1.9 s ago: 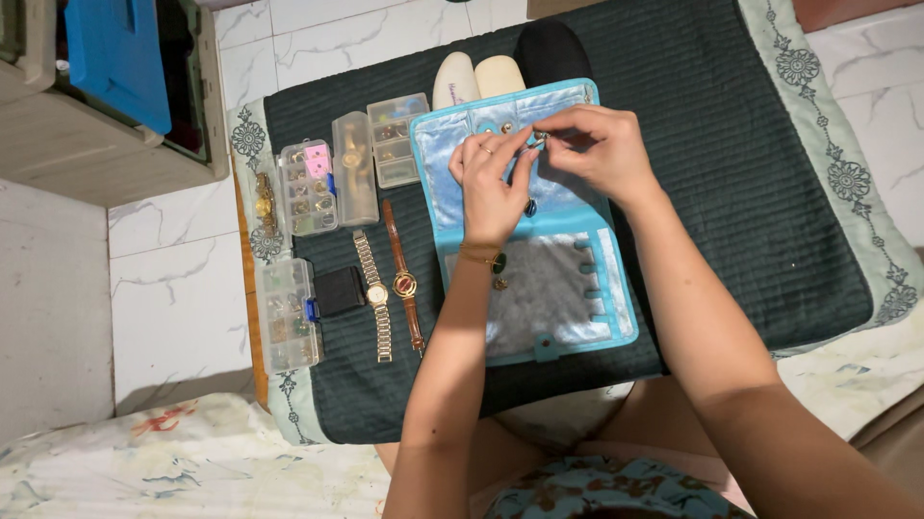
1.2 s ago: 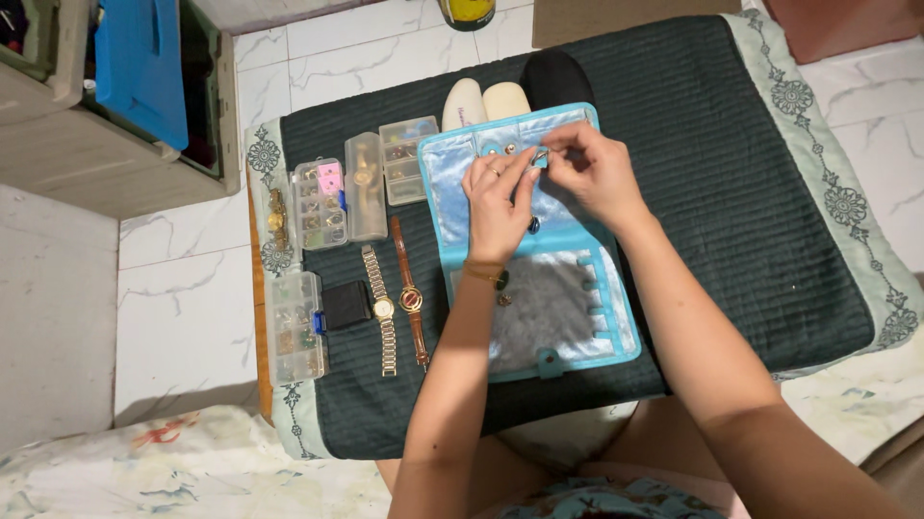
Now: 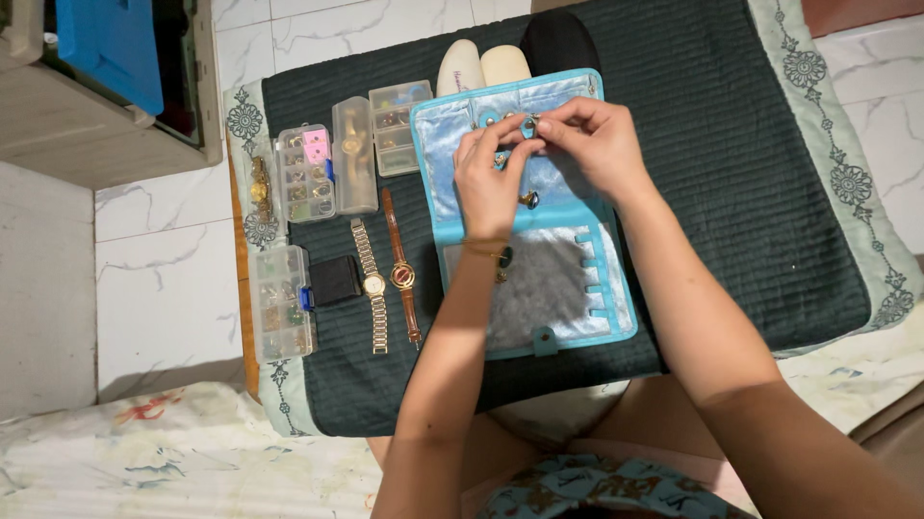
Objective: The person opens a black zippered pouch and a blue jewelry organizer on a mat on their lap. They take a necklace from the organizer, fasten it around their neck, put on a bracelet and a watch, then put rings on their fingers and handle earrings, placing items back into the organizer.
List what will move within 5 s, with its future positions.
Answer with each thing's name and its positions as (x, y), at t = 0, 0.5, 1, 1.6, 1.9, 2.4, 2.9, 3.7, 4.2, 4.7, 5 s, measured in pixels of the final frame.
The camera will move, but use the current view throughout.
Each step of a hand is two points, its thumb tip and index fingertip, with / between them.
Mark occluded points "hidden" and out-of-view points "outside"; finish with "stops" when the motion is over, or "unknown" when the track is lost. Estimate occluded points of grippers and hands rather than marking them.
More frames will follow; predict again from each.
gold ring with round green-centered face: (530, 125) (531, 132) (513, 116) (534, 126) (567, 94) (590, 105) (560, 143) (550, 161) hidden hidden hidden
left hand: (536, 143)/(521, 120) (539, 154)/(530, 112) (517, 135)/(507, 108) (535, 138)/(507, 91) (572, 159)/(562, 107) (625, 202)/(650, 158) (628, 207)/(656, 156) (627, 207)/(659, 166) (497, 135)/(507, 115) (531, 137)/(528, 111) (526, 140)/(522, 95)
right hand: (546, 123)/(545, 122) (544, 135)/(545, 130) (546, 125)/(543, 113) (539, 141)/(540, 101) (570, 111)/(569, 80) (597, 113)/(584, 101) (562, 148)/(551, 136) (558, 156)/(541, 145) (564, 145)/(573, 146) (527, 193)/(545, 182) (525, 191)/(546, 164)

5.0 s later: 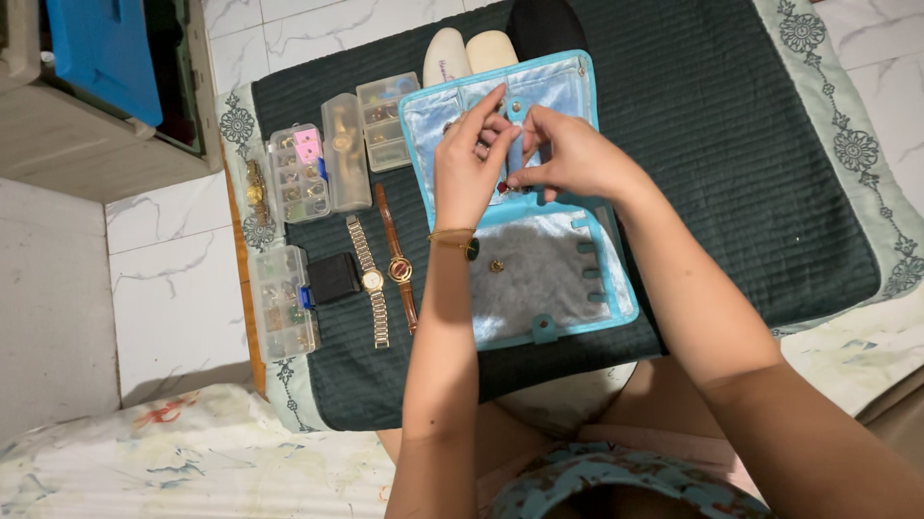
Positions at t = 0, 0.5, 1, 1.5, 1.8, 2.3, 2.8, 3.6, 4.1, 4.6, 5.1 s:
wide gold band ring: (511, 176) (508, 170) (508, 164) (509, 149) (509, 140) (510, 124) (509, 125) (513, 116) (512, 124) stops
left hand: (511, 130)/(503, 85) (512, 126)/(507, 92) (511, 128)/(508, 94) (507, 128)/(518, 108) (515, 131)/(509, 83) (506, 129)/(481, 81) (495, 125)/(499, 97) (510, 124)/(491, 100) (504, 128)/(505, 118) (520, 141)/(510, 109) (519, 141)/(513, 111)
right hand: (514, 182)/(533, 153) (515, 183)/(521, 130) (514, 169)/(521, 110) (516, 131)/(537, 78) (522, 122)/(547, 80) (520, 127)/(539, 102) (521, 136)/(538, 96) (530, 117)/(524, 96) (533, 118)/(527, 104) (531, 118)/(531, 109) (531, 123)/(528, 116)

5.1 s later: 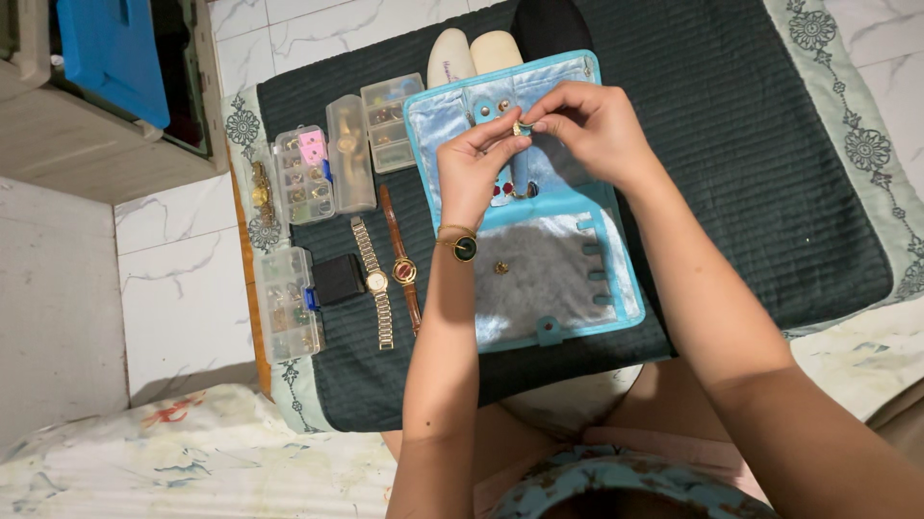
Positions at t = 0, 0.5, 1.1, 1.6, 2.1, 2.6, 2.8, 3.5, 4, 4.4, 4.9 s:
wide gold band ring: (518, 128) (519, 127) (512, 123) (516, 119) (508, 112) (523, 119) (532, 116) (571, 82) (558, 99) (549, 123) (531, 141)
left hand: (523, 140)/(517, 110) (523, 140)/(515, 112) (519, 135)/(511, 107) (522, 130)/(517, 105) (516, 125)/(512, 101) (521, 128)/(517, 95) (525, 130)/(526, 99) (581, 165)/(564, 93) (580, 165)/(560, 102) (578, 164)/(568, 96) (567, 160)/(567, 88)
right hand: (535, 123)/(532, 115) (533, 123)/(530, 117) (531, 117)/(528, 106) (531, 119)/(530, 111) (527, 128)/(521, 118) (530, 127)/(527, 101) (530, 125)/(532, 100) (569, 90)/(568, 67) (563, 111)/(554, 90) (555, 118)/(544, 114) (537, 144)/(525, 131)

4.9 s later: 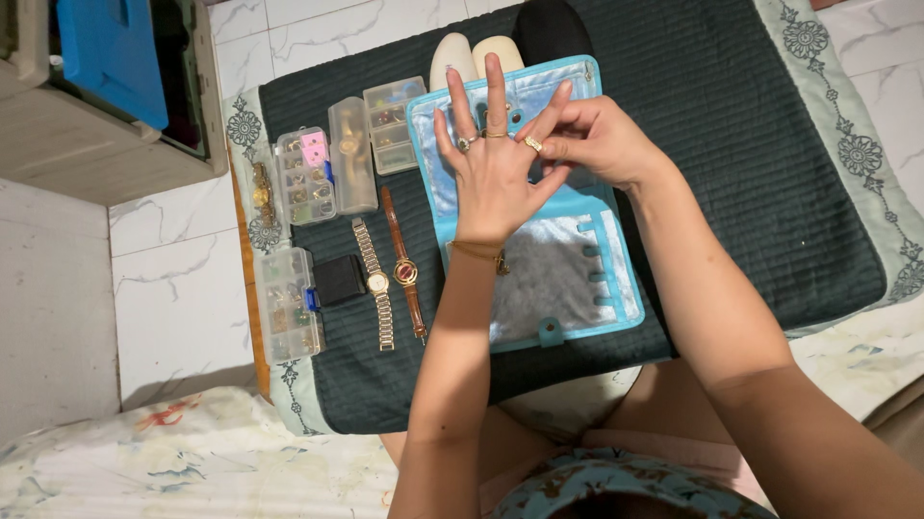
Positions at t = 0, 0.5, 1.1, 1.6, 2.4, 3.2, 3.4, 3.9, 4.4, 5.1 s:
wide gold band ring: (533, 144) (515, 144) (490, 137) (474, 128) (474, 130) (468, 131) (464, 136) (481, 130) (485, 131) (491, 138)
ring with large dark blue stone: hidden hidden (535, 190) (537, 166) (540, 122) (537, 124) (534, 130) (538, 118) (543, 135) (547, 135)
left hand: (568, 164)/(570, 92) (561, 163)/(543, 81) (536, 156)/(516, 144) (519, 137)/(513, 115) (524, 146)/(518, 107) (516, 134)/(514, 129) (515, 138)/(508, 136) (537, 146)/(526, 123) (541, 147)/(532, 117) (546, 146)/(539, 121)
right hand: (539, 148)/(527, 134) (531, 139)/(521, 135) (539, 207)/(546, 173) (528, 163)/(539, 144) (537, 135)/(527, 105) (537, 137)/(531, 108) (534, 139)/(529, 112) (536, 127)/(528, 107) (545, 120)/(541, 105) (559, 125)/(555, 118)

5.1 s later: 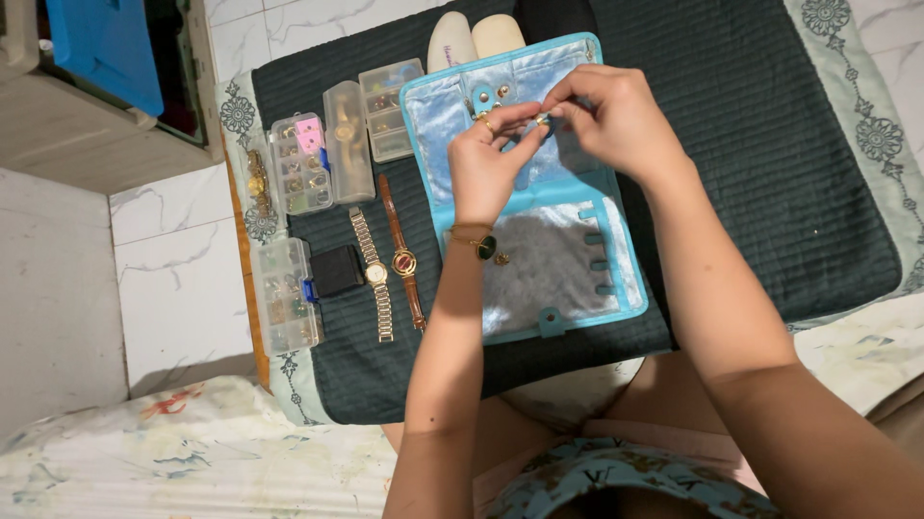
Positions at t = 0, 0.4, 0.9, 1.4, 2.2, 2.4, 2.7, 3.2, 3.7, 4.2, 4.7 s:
wide gold band ring: (487, 124) (482, 121) (486, 116) (496, 123) (463, 120) (467, 124) (477, 126) (480, 122) (507, 118) (493, 115) (497, 115)
ring with large dark blue stone: (543, 120) (541, 120) (545, 116) (542, 121) (540, 118) (541, 119) (549, 120) (546, 111) (556, 135) (555, 127) (555, 114)
left hand: (543, 132)/(536, 106) (546, 130)/(533, 101) (541, 128)/(528, 93) (544, 131)/(535, 95) (530, 128)/(511, 96) (527, 129)/(520, 109) (530, 131)/(532, 113) (531, 122)/(527, 105) (538, 130)/(530, 113) (534, 127)/(531, 113) (529, 126)/(534, 119)
right hand: (556, 110)/(552, 102) (557, 114)/(550, 106) (558, 109)/(552, 93) (554, 121)/(557, 99) (539, 138)/(534, 108) (544, 140)/(542, 111) (547, 141)/(541, 104) (536, 130)/(539, 111) (549, 151)/(549, 129) (546, 144)/(554, 126) (549, 129)/(546, 112)

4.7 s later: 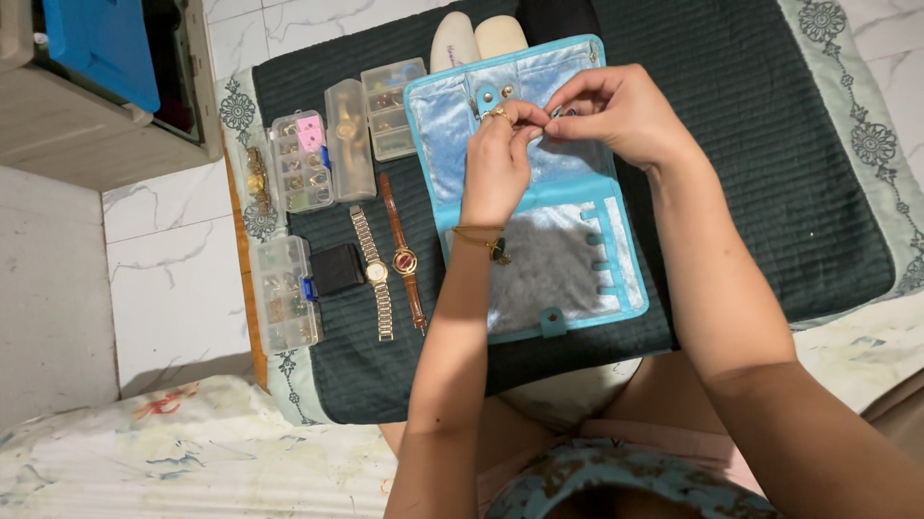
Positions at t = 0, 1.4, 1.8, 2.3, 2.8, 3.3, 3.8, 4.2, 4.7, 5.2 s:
gold ring with round green-centered face: hidden (476, 118) (483, 125) (442, 121) (501, 136) (568, 153) (572, 147) (572, 149) (513, 123) (539, 140)
wide gold band ring: (500, 114) (507, 127) (513, 134) (473, 116) (488, 133) (592, 206) (602, 199) (601, 190) (565, 149) (592, 176)
ring with large dark blue stone: (557, 114) hidden (549, 136) (554, 120) (565, 72) (558, 87) (542, 118) (529, 151) (487, 145) (511, 143)
left hand: (531, 126)/(537, 119) (523, 126)/(524, 120) (527, 132)/(535, 114) (504, 113)/(498, 85) (562, 138)/(538, 74) (642, 210)/(675, 176) (642, 210)/(675, 166) (640, 204)/(670, 156) (614, 171)/(618, 98) (635, 193)/(659, 135)
right hand: (551, 129)/(549, 112) (539, 110)/(529, 113) (546, 107)/(534, 118) (554, 98)/(541, 103) (568, 81)/(564, 58) (575, 97)/(578, 64) (564, 109)/(547, 81) (550, 100)/(524, 109) (545, 113)/(532, 101) (550, 136)/(534, 115)

